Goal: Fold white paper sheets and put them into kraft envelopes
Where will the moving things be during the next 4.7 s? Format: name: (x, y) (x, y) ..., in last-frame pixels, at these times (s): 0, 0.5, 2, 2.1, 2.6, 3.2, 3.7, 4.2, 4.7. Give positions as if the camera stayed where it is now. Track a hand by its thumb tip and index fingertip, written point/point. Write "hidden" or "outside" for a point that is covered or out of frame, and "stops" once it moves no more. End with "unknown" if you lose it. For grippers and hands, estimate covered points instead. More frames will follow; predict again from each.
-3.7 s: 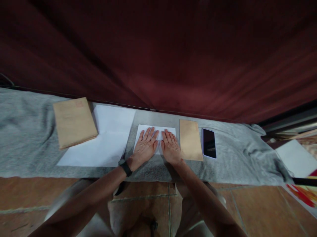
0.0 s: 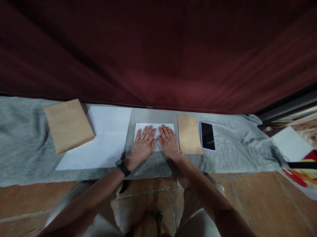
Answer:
folded white paper sheet: (156, 136) (155, 137) (156, 137) (157, 137) (157, 137) (165, 127) (158, 131) (157, 134) (156, 140)
left hand: (154, 141)/(155, 130) (149, 137)/(146, 126) (152, 140)/(152, 130) (152, 140)/(152, 130) (152, 140)/(152, 130) (151, 133)/(147, 121) (141, 125)/(143, 118) (155, 157)/(161, 141) (143, 148)/(152, 145)
right hand: (160, 138)/(160, 129) (163, 138)/(167, 128) (170, 135)/(174, 127) (172, 133)/(175, 127) (171, 133)/(169, 133) (179, 125)/(175, 128) (164, 145)/(156, 139) (164, 149)/(158, 146) (167, 150)/(161, 147)

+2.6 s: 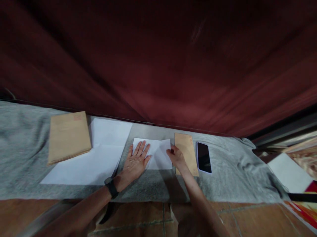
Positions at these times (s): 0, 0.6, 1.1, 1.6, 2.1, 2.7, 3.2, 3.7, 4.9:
folded white paper sheet: (154, 153) (163, 144) (156, 147) (154, 151) (153, 156) (153, 155) (154, 154) (153, 153) (154, 151)
left hand: (149, 156)/(149, 146) (148, 149)/(146, 136) (140, 141)/(143, 133) (150, 175)/(158, 158) (139, 165)/(148, 162) (139, 165)/(137, 168) (142, 157)/(136, 162) (142, 154)/(138, 159) (143, 149)/(141, 151)
right hand: (168, 151)/(167, 151) (176, 143)/(172, 146) (160, 163)/(153, 156) (159, 167)/(154, 163) (163, 168)/(157, 165) (163, 166)/(163, 169) (164, 159)/(165, 165) (165, 158)/(167, 159) (165, 151)/(169, 148)

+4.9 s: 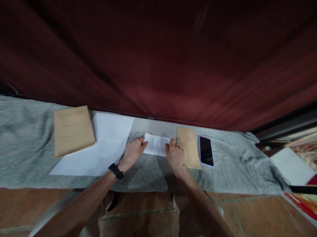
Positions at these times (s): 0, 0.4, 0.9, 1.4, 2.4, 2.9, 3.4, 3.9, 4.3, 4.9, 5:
folded white paper sheet: (157, 145) (156, 144) (156, 144) (157, 145) (156, 145) (156, 142) (155, 142) (152, 151) (156, 144) (154, 147) (154, 148)
left hand: (146, 142)/(143, 144) (146, 142)/(143, 144) (147, 142)/(146, 138) (156, 151)/(156, 141) (147, 148)/(146, 137) (140, 135)/(141, 131) (152, 143)/(153, 135) (153, 148)/(156, 142) (156, 146)/(158, 137) (153, 158)/(154, 146) (152, 160)/(153, 148)
right hand: (167, 145)/(171, 142) (157, 151)/(160, 141) (157, 151)/(160, 141) (161, 151)/(162, 141) (160, 155)/(164, 144) (164, 152)/(160, 145) (163, 146)/(159, 145) (165, 148)/(162, 139) (157, 154)/(157, 143) (160, 152)/(162, 141) (160, 152)/(163, 141)

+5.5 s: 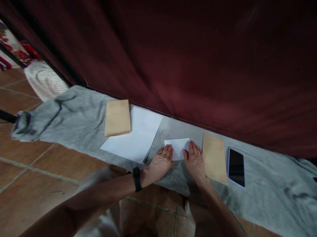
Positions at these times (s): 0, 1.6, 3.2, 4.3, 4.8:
folded white paper sheet: (177, 149) (183, 150) (178, 157) stops
kraft envelope: (118, 117) (118, 117) (106, 110) (167, 127) (167, 126)
left hand: (172, 161)/(173, 151) (169, 143)/(171, 138) (103, 120)/(101, 122) (161, 122)/(165, 121) (157, 119)/(164, 116)
right hand: (186, 152)/(190, 143) (191, 149)/(189, 150) (186, 152)/(185, 145) (182, 143)/(180, 143) (183, 143)/(181, 141)

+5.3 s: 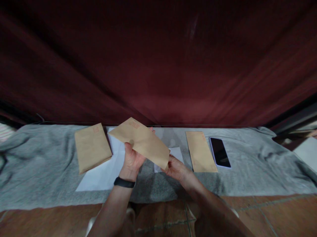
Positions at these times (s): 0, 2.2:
kraft envelope: (142, 142) (156, 145)
left hand: (127, 141)/(139, 126) (132, 130)/(133, 133)

